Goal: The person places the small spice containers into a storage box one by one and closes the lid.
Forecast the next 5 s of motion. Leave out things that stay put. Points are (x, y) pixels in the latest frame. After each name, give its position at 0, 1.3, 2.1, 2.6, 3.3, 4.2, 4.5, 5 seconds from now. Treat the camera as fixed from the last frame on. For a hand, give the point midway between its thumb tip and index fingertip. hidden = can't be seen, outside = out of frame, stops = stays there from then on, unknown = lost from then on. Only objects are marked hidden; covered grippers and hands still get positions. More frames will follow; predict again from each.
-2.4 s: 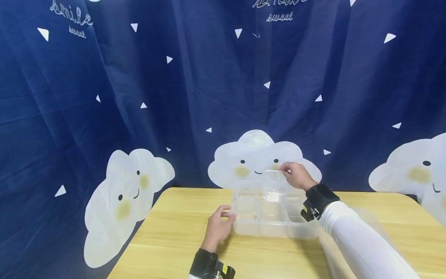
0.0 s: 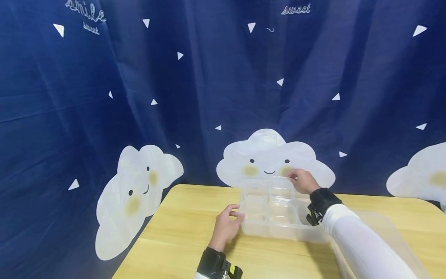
right hand: (288, 180) (289, 185) (289, 188) (289, 188) (289, 185) (314, 191) (325, 200) (334, 212)

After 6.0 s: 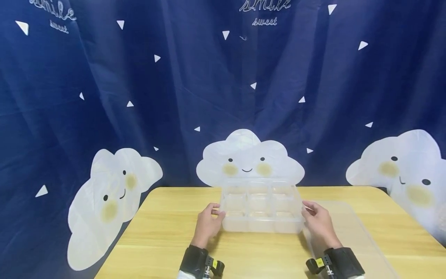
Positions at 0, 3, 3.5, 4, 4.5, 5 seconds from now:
translucent rectangular storage box lid: (343, 238) hidden (347, 242) (356, 231) (354, 216) (347, 205)
left hand: (221, 210) (309, 249) (316, 250) (318, 241) (318, 230) (309, 221)

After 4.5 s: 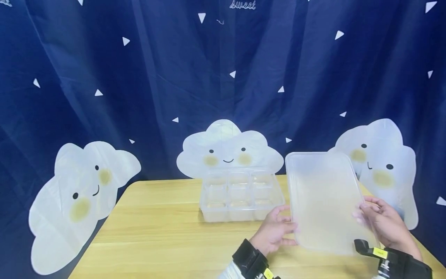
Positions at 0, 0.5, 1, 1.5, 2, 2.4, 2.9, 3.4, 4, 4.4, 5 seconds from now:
translucent rectangular storage box lid: (328, 202) (321, 193) (309, 186) (291, 180) (280, 178) (275, 176) (273, 174) (271, 169) (260, 161) (256, 161) (248, 157)
left hand: (294, 217) (286, 209) (275, 203) (257, 197) (247, 194) (242, 188) (236, 182) (228, 173) (216, 160) (213, 153) (208, 148)
right hand: (361, 203) (358, 196) (344, 193) (321, 183) (306, 179) (301, 175) (298, 171) (295, 164) (285, 158) (281, 160) (273, 165)

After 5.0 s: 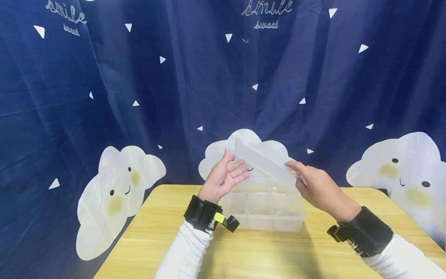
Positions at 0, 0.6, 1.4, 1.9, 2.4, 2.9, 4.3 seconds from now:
translucent rectangular storage box lid: (268, 164) (264, 166) (267, 164) (269, 165) (268, 171) (265, 175) (262, 192)
left hand: (230, 153) (226, 156) (232, 166) (228, 168) (228, 173) (227, 178) (222, 188)
right hand: (294, 172) (287, 177) (309, 165) (318, 161) (309, 166) (307, 171) (300, 190)

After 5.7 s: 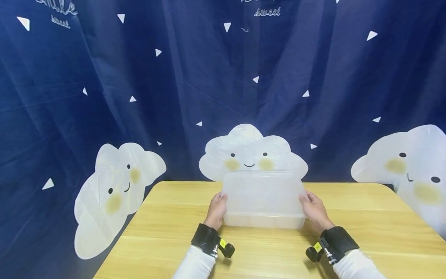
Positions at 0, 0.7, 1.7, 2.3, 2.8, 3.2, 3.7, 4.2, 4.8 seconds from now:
translucent rectangular storage box lid: (264, 194) (264, 193) (265, 191) (266, 188) (267, 171) (269, 172) (267, 180) (267, 184) (266, 191)
left hand: (223, 194) (223, 195) (222, 190) (219, 189) (216, 178) (217, 174) (222, 181) (221, 180) (224, 186)
right hand: (303, 193) (302, 193) (305, 187) (310, 181) (314, 180) (316, 169) (309, 169) (305, 172) (300, 177)

